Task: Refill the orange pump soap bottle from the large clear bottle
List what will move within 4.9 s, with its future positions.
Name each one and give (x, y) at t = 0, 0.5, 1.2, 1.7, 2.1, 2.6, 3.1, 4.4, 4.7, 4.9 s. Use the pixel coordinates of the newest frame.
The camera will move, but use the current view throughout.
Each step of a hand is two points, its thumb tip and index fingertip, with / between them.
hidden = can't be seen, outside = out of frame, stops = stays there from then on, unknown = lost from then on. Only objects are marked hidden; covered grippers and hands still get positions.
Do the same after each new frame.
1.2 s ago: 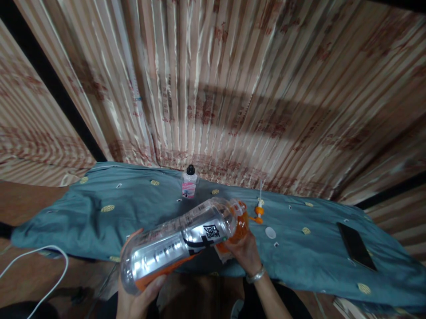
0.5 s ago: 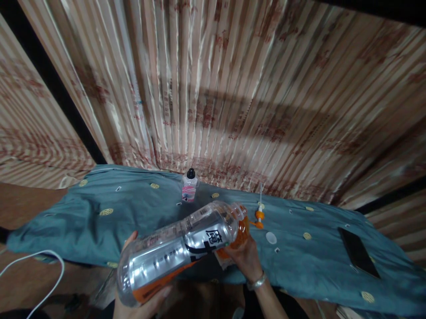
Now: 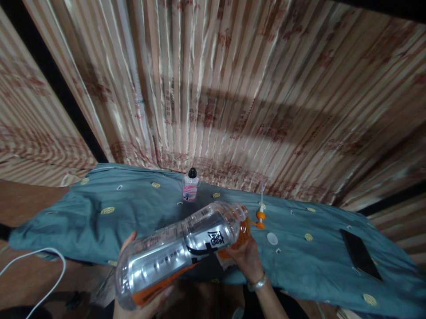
left hand: (170, 272)/(132, 231) (167, 277)/(127, 229) (165, 274)/(123, 232) (161, 278)/(148, 259) unknown

